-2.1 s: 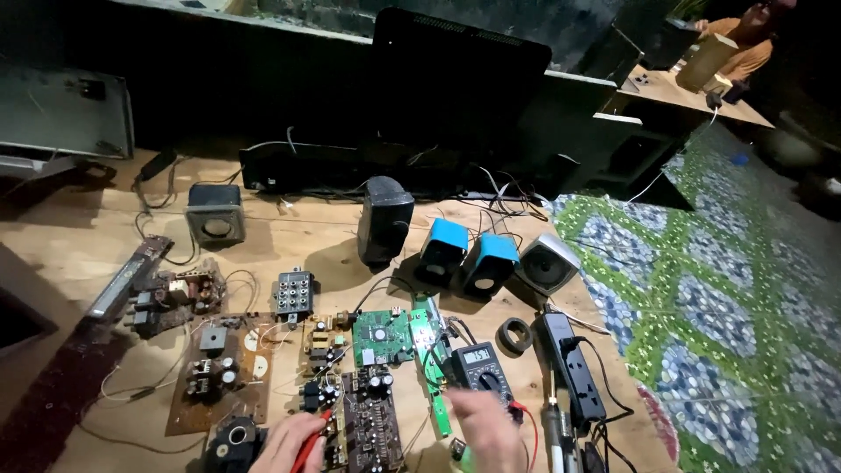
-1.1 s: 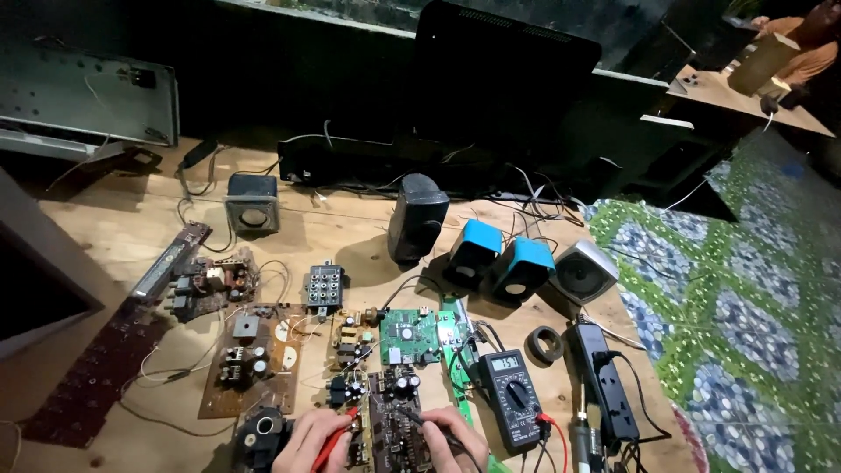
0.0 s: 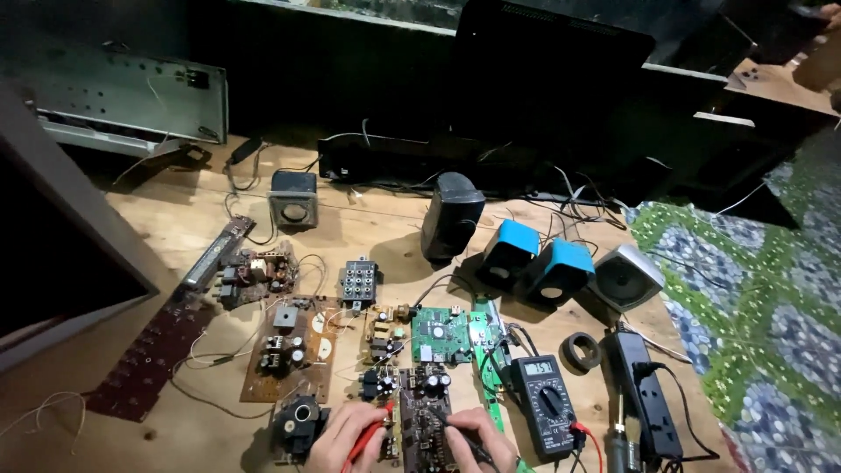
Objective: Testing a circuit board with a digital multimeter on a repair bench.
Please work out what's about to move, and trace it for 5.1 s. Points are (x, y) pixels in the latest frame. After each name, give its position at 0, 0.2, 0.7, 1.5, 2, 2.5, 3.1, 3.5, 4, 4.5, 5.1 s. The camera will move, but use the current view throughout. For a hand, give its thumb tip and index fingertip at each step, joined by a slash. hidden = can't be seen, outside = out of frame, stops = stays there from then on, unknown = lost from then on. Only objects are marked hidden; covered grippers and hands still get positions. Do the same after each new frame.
left hand: (383, 429)/(385, 416) (389, 431)/(391, 420) (393, 429)/(394, 416) (384, 425)/(386, 417) (379, 421)/(384, 412) (377, 419)/(383, 412) (374, 416)/(383, 411) (371, 417)/(380, 412) (372, 416)/(378, 415) (374, 424)/(380, 424) (374, 424)/(380, 423)
right hand: (449, 428)/(447, 425) (435, 429)/(433, 424) (430, 429)/(432, 421) (440, 416)/(439, 423) (438, 418)/(440, 422) (442, 417)/(439, 422) (441, 421)/(438, 422) (441, 421)/(438, 424) (440, 422)/(438, 423) (445, 425)/(442, 426) (451, 422)/(447, 428)

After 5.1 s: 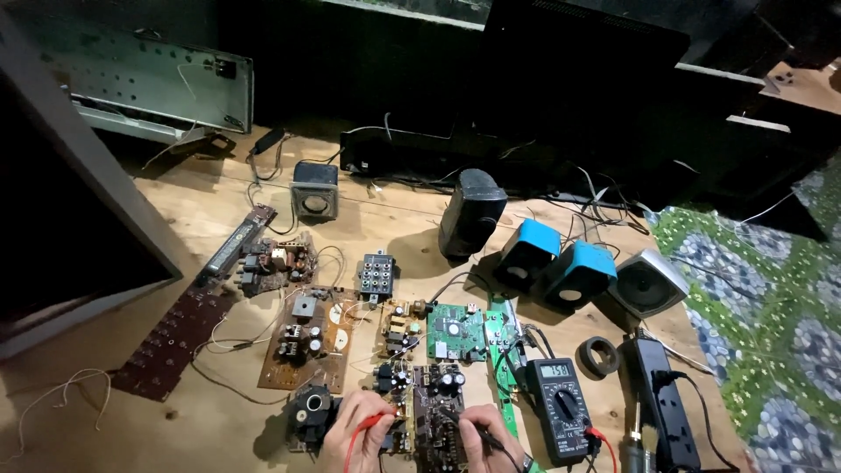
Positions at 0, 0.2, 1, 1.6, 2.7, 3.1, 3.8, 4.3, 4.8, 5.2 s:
red multimeter probe: (373, 420) (375, 421) (377, 421) (374, 425) (387, 409) (384, 408) (384, 378) (388, 378) (380, 382) (383, 405)
black multimeter probe: (480, 430) (485, 430) (484, 429) (488, 432) (459, 410) (460, 410) (474, 383) (464, 376) (463, 379) (448, 412)
left hand: (388, 415)/(393, 415) (390, 420)/(396, 418) (392, 416)/(398, 416) (391, 418)/(397, 405) (405, 399)/(406, 389) (399, 400)/(402, 389) (399, 375)/(399, 366) (400, 374)/(400, 366) (393, 380)/(392, 372) (396, 400)/(395, 387)
right hand: (464, 418)/(460, 424) (470, 416)/(466, 423) (468, 415)/(464, 421) (470, 416)/(465, 416) (442, 397)/(442, 393) (442, 399)/(443, 393) (460, 371)/(459, 368) (452, 370)/(451, 367) (450, 372)/(449, 368) (428, 397)/(429, 401)

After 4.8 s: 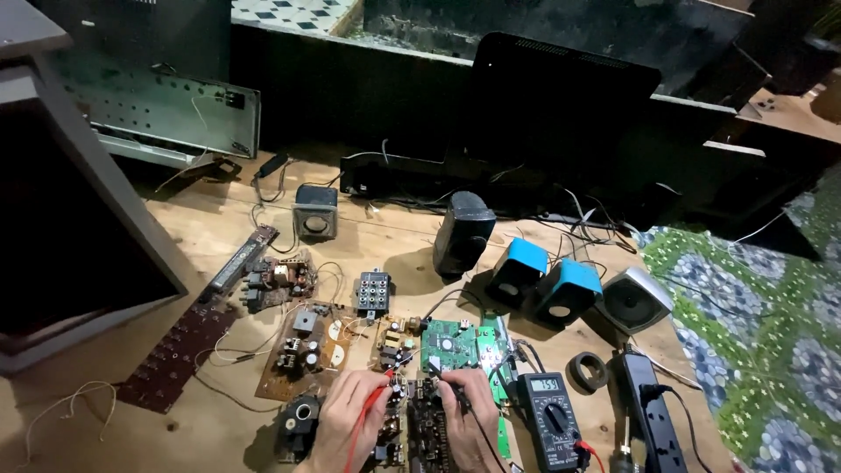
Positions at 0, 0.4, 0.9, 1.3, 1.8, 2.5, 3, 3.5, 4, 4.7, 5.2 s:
red multimeter probe: (376, 393) (379, 415) (375, 419) (367, 423) (372, 424) (371, 420) (369, 423) (367, 422) (372, 422) stops
black multimeter probe: (456, 390) (441, 421) (444, 419) (444, 417) (436, 418) (440, 419) (439, 419) (439, 421) (438, 423) (446, 417) (443, 415)
left hand: (389, 390)/(387, 383) (392, 409)/(391, 398) (385, 418)/(386, 402) (377, 419)/(381, 408) (383, 419)/(385, 409) (384, 415)/(386, 406) (382, 413)/(382, 416) (380, 413)/(384, 419) (386, 414)/(389, 414) stops
right hand: (444, 383)/(443, 379) (422, 406)/(423, 411) (425, 407)/(427, 408) (425, 406)/(428, 405) (416, 408)/(420, 407) (420, 409)/(422, 408) (420, 407)/(422, 410) (421, 410)/(421, 419) (420, 409)/(422, 423) (426, 403)/(427, 409) (425, 404)/(427, 405)

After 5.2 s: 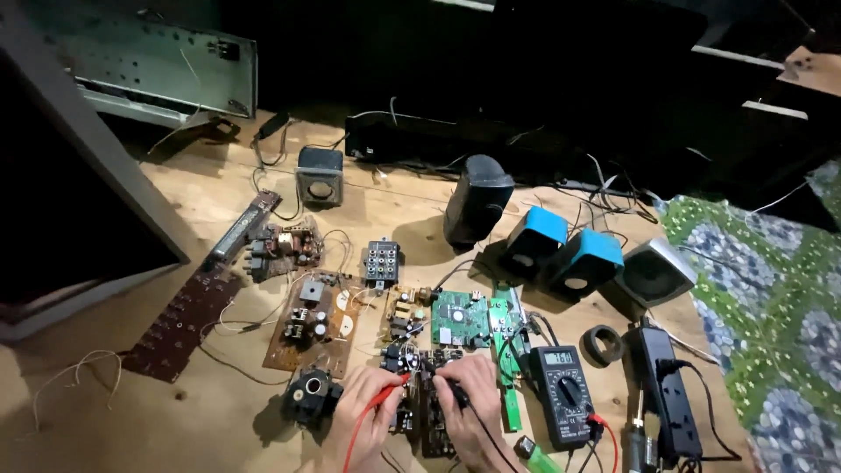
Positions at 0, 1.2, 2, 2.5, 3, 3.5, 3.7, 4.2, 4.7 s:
red multimeter probe: (385, 393) (378, 358) (393, 340) (394, 339) (396, 342) (395, 341) (394, 340) (395, 346) (398, 349)
black multimeter probe: (456, 389) (486, 373) (489, 347) (483, 344) (488, 355) (474, 357) (474, 357) (468, 360) (454, 368)
left hand: (397, 388)/(401, 384) (390, 357)/(395, 352) (403, 338)/(407, 334) (405, 338)/(408, 331) (408, 341)/(409, 333) stops
right hand: (438, 377)/(439, 378) (470, 358)/(466, 360) (479, 337)/(472, 342) (471, 335)/(468, 342) (478, 344)/(469, 349) (461, 348)/(459, 347) (459, 349)/(456, 348) (452, 352)/(449, 350) (436, 361)/(433, 363)

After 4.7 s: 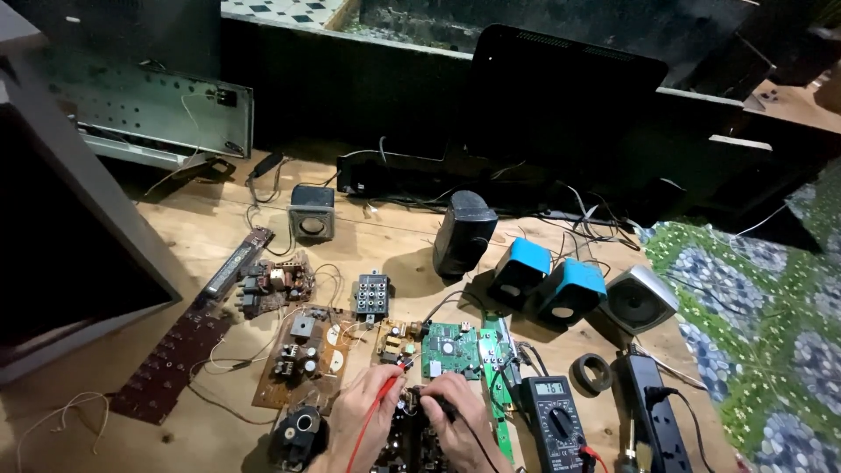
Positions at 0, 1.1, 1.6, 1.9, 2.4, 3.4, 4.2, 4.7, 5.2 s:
red multimeter probe: (388, 385) (389, 386) (385, 389) (372, 381) (364, 368) stops
black multimeter probe: (443, 403) (455, 376) (454, 379) (458, 378) (462, 381) (460, 384) (459, 384) (447, 394) (446, 398)
left hand: (399, 381)/(400, 373) (403, 380)/(405, 355) (401, 381)/(402, 361) (387, 375)/(390, 357) (370, 366)/(373, 358) (373, 368)/(378, 350) (371, 372)/(376, 370) stops
right hand: (425, 397)/(422, 398) (445, 375)/(439, 360) (443, 377)/(438, 365) (447, 378)/(444, 364) (449, 375)/(446, 373) (448, 376)/(445, 375) (446, 377)/(442, 373) (434, 385)/(431, 382) (430, 389)/(427, 391)

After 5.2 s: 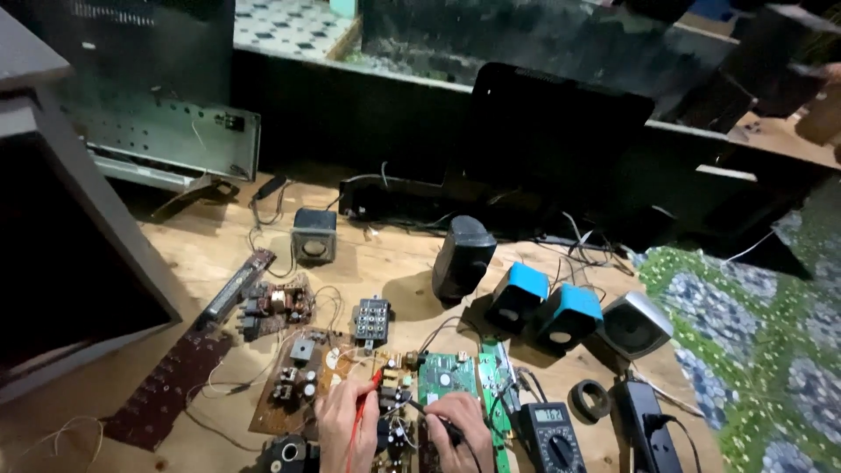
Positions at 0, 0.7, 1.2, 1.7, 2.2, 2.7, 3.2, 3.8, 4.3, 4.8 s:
black multimeter probe: (445, 423) (458, 412) (460, 409) (457, 409) (457, 407) (456, 407) (455, 407) (451, 423) (440, 431) (437, 436)
right hand: (430, 414)/(426, 417) (444, 402)/(442, 403) (447, 402)/(446, 400) (444, 402)/(443, 402) (444, 403)/(442, 398) (444, 402)/(443, 397) (444, 401)/(443, 399) (436, 412)/(431, 413) (422, 422)/(419, 417) (413, 425)/(412, 422)

